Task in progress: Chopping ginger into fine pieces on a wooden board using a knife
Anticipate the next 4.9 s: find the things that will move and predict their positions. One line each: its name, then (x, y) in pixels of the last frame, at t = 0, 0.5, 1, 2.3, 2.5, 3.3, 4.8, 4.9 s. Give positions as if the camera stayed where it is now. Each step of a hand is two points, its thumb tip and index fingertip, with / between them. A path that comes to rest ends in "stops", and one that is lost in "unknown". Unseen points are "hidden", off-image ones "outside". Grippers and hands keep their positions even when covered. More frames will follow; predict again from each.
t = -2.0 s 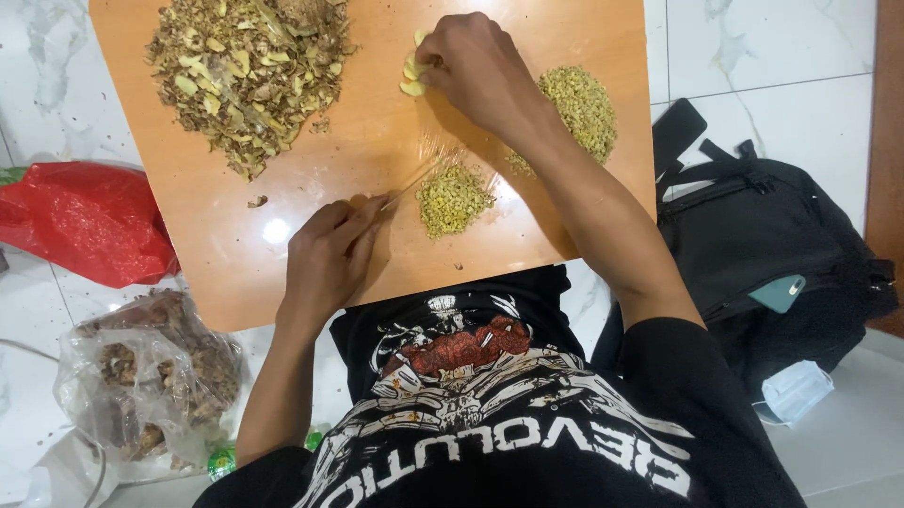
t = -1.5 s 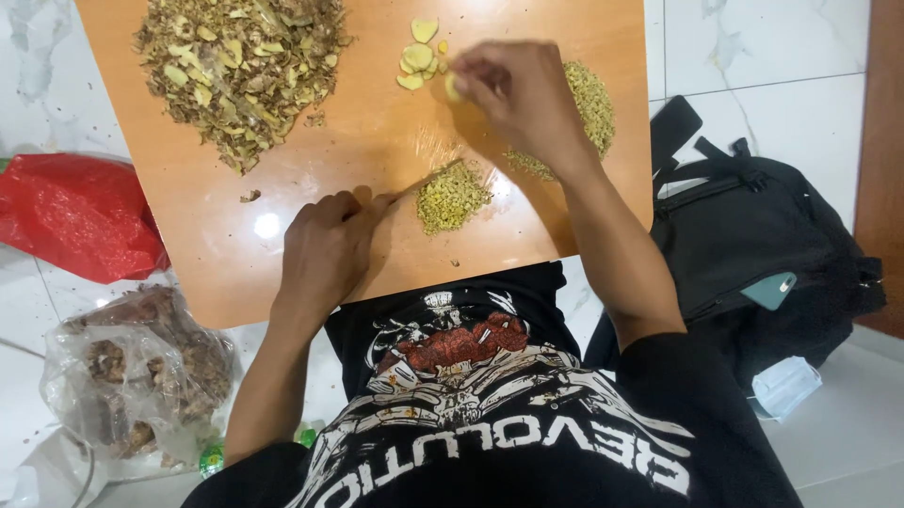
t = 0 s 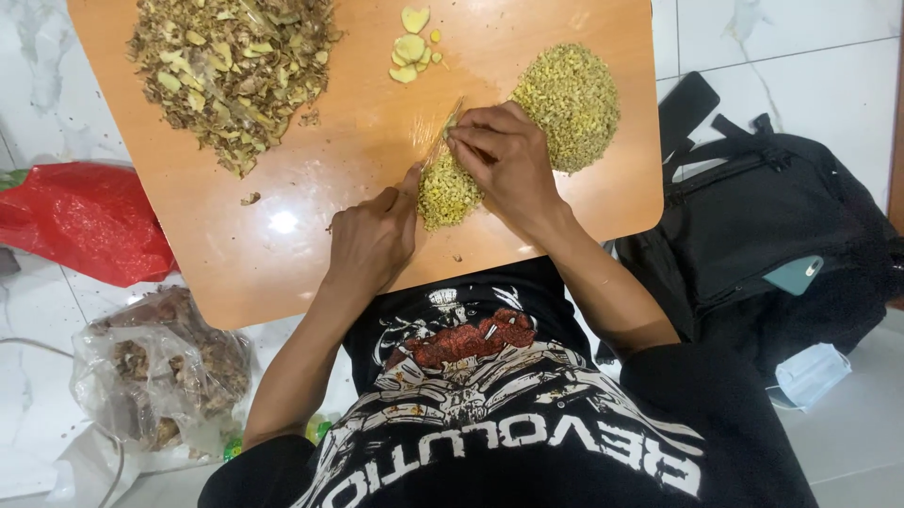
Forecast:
right hand: (450, 142)/(446, 139) (452, 141)/(450, 138) (452, 139)/(450, 136) (455, 138)/(454, 138) (456, 137)/(456, 137) (457, 142)/(457, 140) (484, 106)/(476, 93) (467, 119)/(447, 121)

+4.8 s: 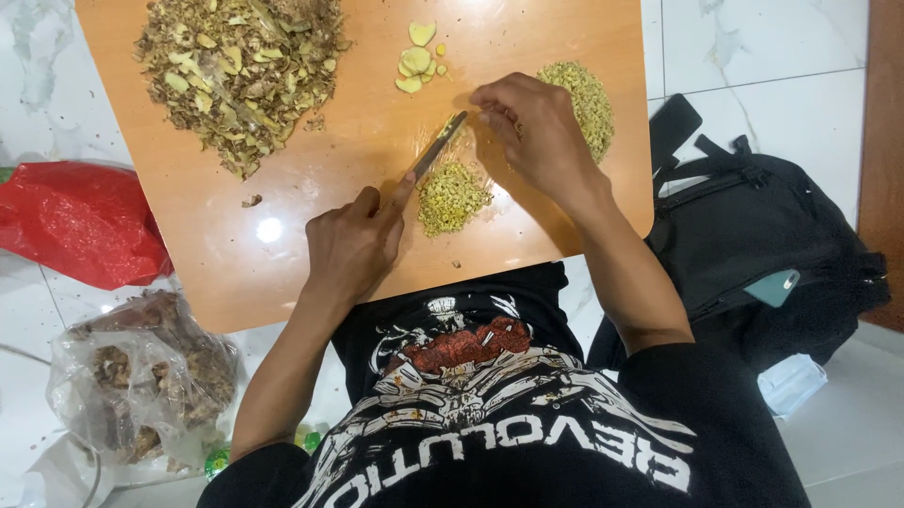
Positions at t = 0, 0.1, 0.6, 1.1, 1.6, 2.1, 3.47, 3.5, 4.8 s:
yellow-handled knife: (415, 171) (417, 173) (401, 184) (388, 170) (414, 165) (423, 165) (432, 165) (432, 165) (419, 164)
left hand: (395, 209)/(408, 175) (400, 203)/(414, 173) (375, 207)/(388, 188) (374, 205)/(376, 168) (403, 201)/(407, 181) (414, 201)/(418, 161) (416, 205)/(426, 168) (418, 204)/(427, 168) (407, 201)/(411, 163)
right hand: (485, 115)/(478, 102) (469, 127)/(450, 129) (467, 113)/(448, 112) (451, 137)/(455, 125) (458, 135)/(456, 123) (454, 141)/(452, 135) (464, 146)/(460, 135) (464, 147)/(459, 134) (456, 151)/(455, 115)

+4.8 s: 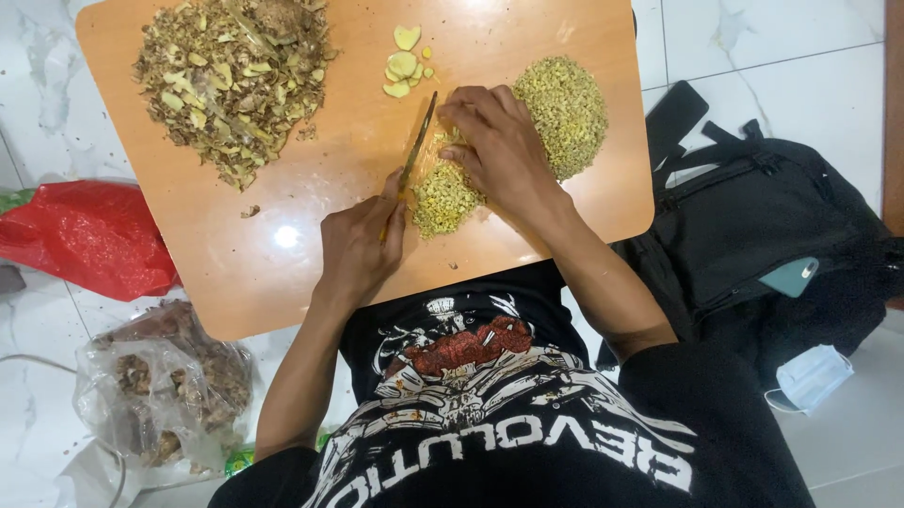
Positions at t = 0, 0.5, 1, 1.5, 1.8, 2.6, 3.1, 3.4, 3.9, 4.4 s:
left hand: (397, 206)/(399, 168) (408, 205)/(417, 176) (406, 201)/(409, 176) (397, 196)/(401, 166) (397, 195)/(399, 161) (406, 203)/(419, 176) (402, 201)/(415, 177) (402, 202)/(420, 175) (404, 202)/(419, 184) (400, 205)/(419, 170)
right hand: (444, 153)/(441, 118) (458, 148)/(452, 137) (451, 150)/(453, 135) (453, 155)/(450, 130) (447, 154)/(449, 141) (448, 151)/(448, 149) stops

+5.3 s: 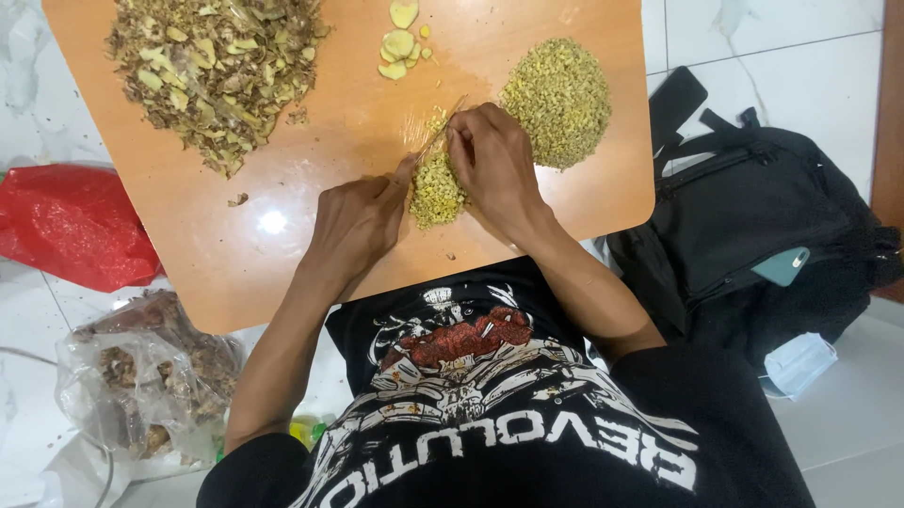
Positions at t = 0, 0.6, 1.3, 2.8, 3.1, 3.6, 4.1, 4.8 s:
yellow-handled knife: (418, 155) (416, 156) (409, 151) (417, 158) (417, 162) (388, 126) (385, 153) (370, 176)
left hand: (399, 190)/(419, 156) (398, 188)/(417, 157) (392, 190)/(402, 155) (400, 196)/(411, 156) (405, 194)/(399, 205) (379, 156)/(374, 152) (376, 173)/(383, 153) (347, 205)/(358, 197)
right hand: (454, 134)/(451, 136) (456, 132)/(450, 136) (457, 125)/(453, 121) (455, 137)/(460, 137) (460, 137)/(457, 139) (483, 129)/(465, 119) (488, 165)/(402, 146) (462, 161)/(465, 161)

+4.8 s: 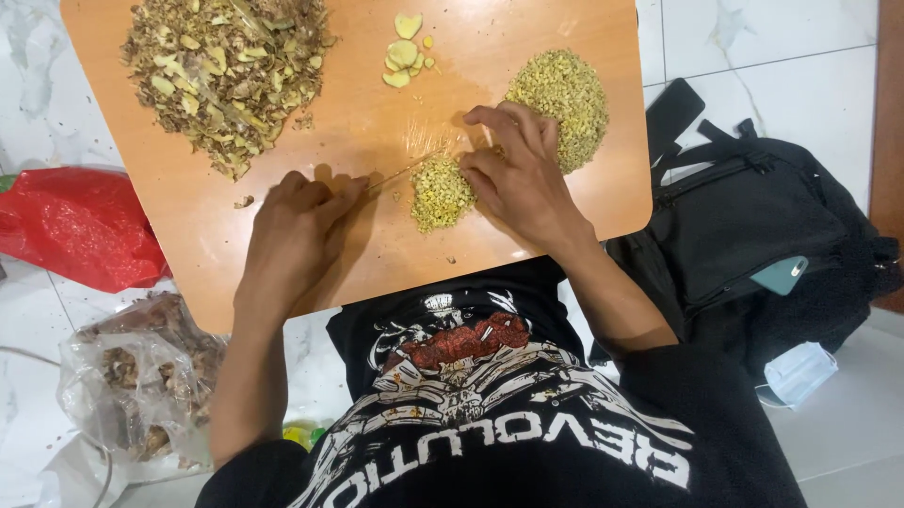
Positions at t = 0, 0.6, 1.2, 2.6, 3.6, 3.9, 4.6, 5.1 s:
yellow-handled knife: (373, 185) (404, 162) (412, 168) (386, 194) (327, 159) (332, 158) (342, 175) (388, 164)
peeled ginger slice: (403, 54) (403, 54) (403, 54) (403, 54) (403, 54) (397, 50) (412, 99) (430, 128)
left hand: (351, 213)/(362, 205) (393, 198)/(396, 164) (398, 199)/(404, 170) (367, 207)/(380, 195) (316, 199)/(310, 168) (325, 200)/(317, 169) (337, 217)/(329, 183) (369, 217)/(388, 167)
right hand: (462, 171)/(465, 172) (445, 148)/(446, 140) (441, 144)/(448, 148) (455, 170)/(445, 152) (419, 67)/(402, 46) (398, 50)/(390, 42) (430, 81)/(416, 83) (441, 138)/(437, 131)

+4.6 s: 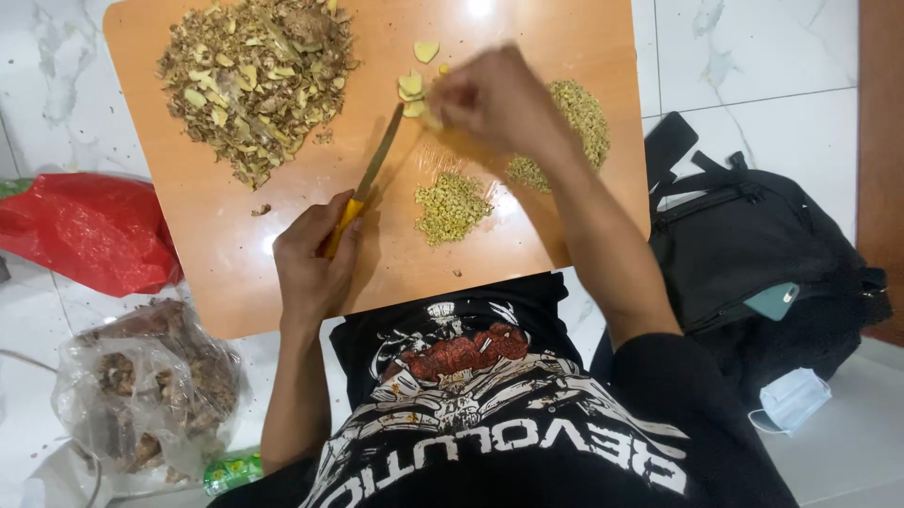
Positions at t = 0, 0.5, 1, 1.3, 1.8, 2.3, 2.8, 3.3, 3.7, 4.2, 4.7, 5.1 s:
yellow-handled knife: (363, 188) (405, 180) (421, 182) (428, 172) (432, 172) (429, 180) (424, 180) (429, 180) (431, 179) (437, 176) (403, 190) (384, 193)
peeled ginger slice: (431, 120) (446, 147) (452, 147) (452, 148) (452, 148) (453, 146) (452, 147) (448, 143) (449, 141) (450, 143) (449, 145) (434, 149)
left hand: (356, 226)/(350, 194) (383, 229)/(405, 182) (392, 227)/(418, 179) (410, 207)/(432, 171) (416, 210)/(435, 174) (410, 219)/(431, 184) (403, 213)/(429, 181) (412, 219)/(430, 184) (416, 218)/(432, 182) (419, 212)/(440, 178) (391, 226)/(402, 191) (376, 230)/(374, 191)
right hand: (448, 104)/(435, 106) (455, 156)/(452, 150) (454, 155)/(450, 152) (460, 156)/(456, 153) (460, 158)/(457, 153) (461, 153)/(459, 148) (463, 157)/(460, 149) (457, 157)/(456, 152) (458, 158)/(457, 153) (462, 156)/(461, 152) (463, 151)/(452, 147) (456, 143)/(429, 135)

